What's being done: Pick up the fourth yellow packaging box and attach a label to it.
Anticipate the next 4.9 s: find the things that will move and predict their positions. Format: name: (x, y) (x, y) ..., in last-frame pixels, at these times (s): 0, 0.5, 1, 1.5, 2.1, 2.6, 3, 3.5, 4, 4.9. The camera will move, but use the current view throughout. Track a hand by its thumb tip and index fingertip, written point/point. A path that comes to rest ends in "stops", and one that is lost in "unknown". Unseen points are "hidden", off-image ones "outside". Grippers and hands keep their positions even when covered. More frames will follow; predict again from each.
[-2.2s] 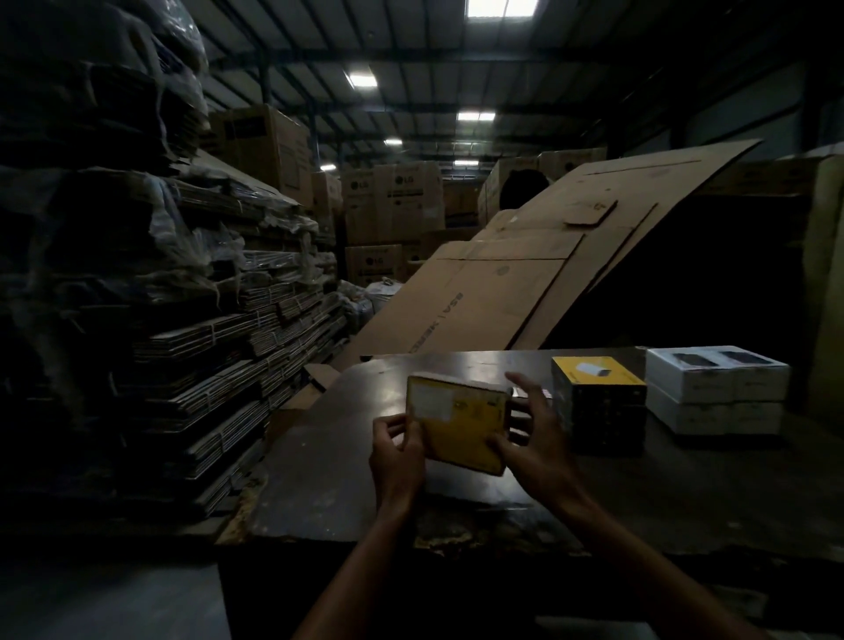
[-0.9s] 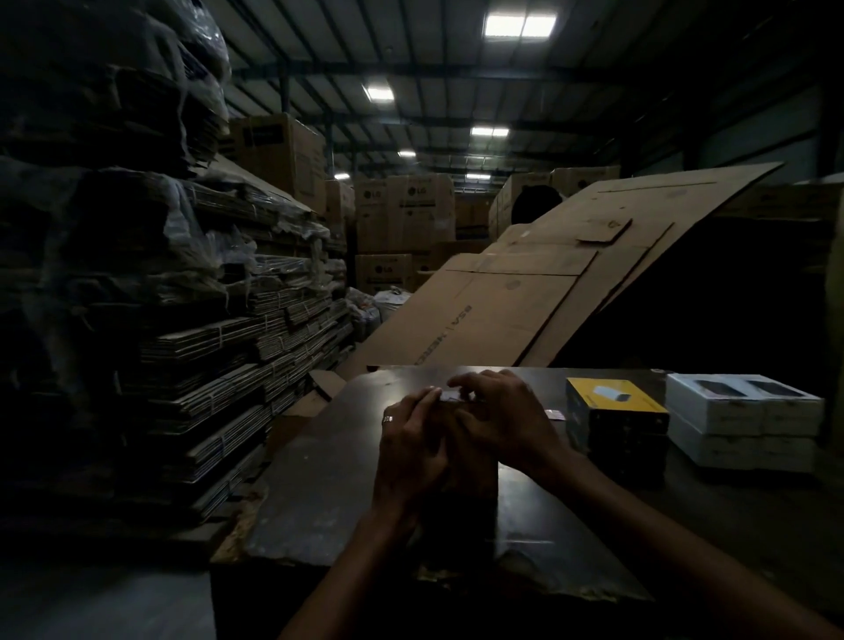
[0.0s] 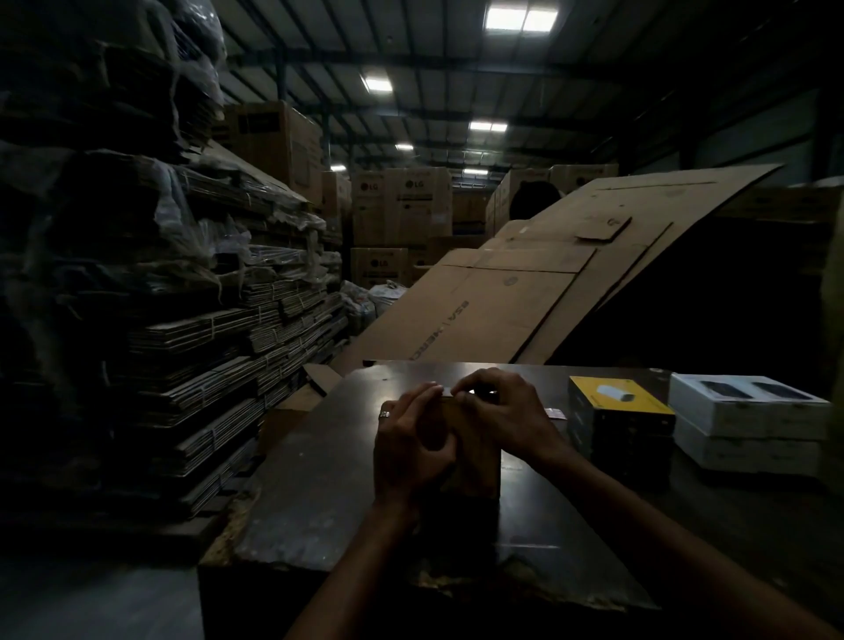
left hand: (452, 432)/(442, 385) (451, 432)/(442, 385) (448, 428)/(442, 382) (446, 431)/(441, 383) (449, 411)/(443, 384) (448, 418)/(444, 383) (449, 410)/(443, 385) (459, 402)/(444, 388) (458, 401)/(444, 386) (444, 417)/(444, 388)
right hand: (458, 396)/(452, 393) (464, 395)/(458, 393) (482, 374)/(473, 371) (485, 378)/(461, 375) (491, 379)/(460, 389) (489, 384)/(456, 390) (489, 384)/(458, 388) (484, 384)/(454, 388) (479, 408)/(464, 396) (459, 414)/(459, 382)

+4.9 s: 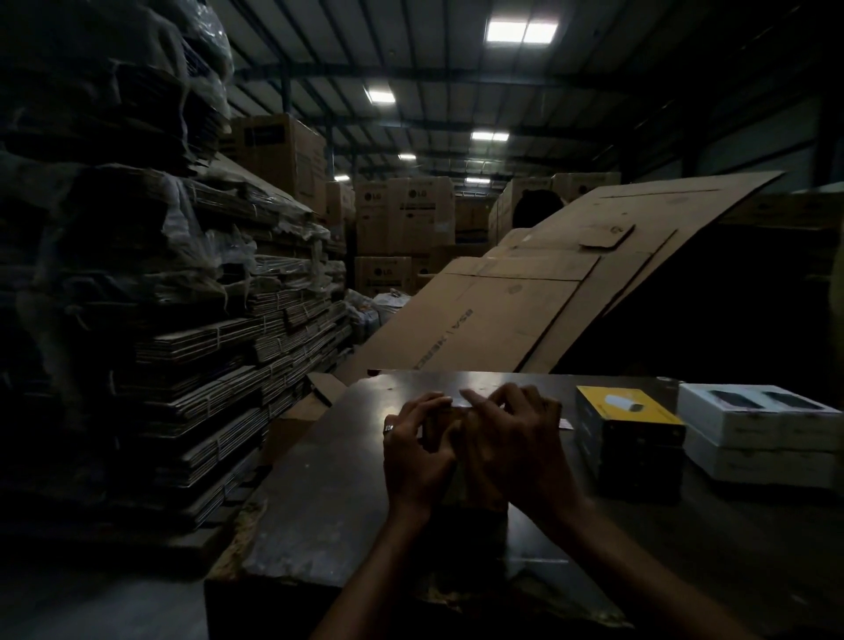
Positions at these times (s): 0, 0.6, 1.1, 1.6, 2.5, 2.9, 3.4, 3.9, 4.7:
yellow and black packaging box: (470, 454) (469, 455) (472, 460) (468, 491) (523, 450) (608, 380) (639, 395) stops
small white label: (462, 402) (475, 403) (478, 408) hidden hidden hidden hidden hidden hidden
stack of yellow and black boxes: (630, 441) (630, 441) (630, 441) (630, 441) (630, 441) (630, 441) (630, 441) (630, 441) (641, 455)
left hand: (451, 427)/(451, 398) (450, 430)/(451, 400) (447, 438)/(448, 404) (455, 483)/(443, 459) (521, 493)/(510, 427) (605, 411)/(590, 368) (619, 421)/(621, 382) (620, 418)/(606, 379) (631, 483)/(621, 434)
right hand: (467, 425)/(466, 392) (468, 464)/(466, 425) (498, 446)/(503, 424) (500, 498)/(501, 464) (541, 500)/(541, 435) (630, 414)/(636, 368) (656, 418)/(661, 378) (658, 417)/(671, 380) (657, 477)/(657, 444)

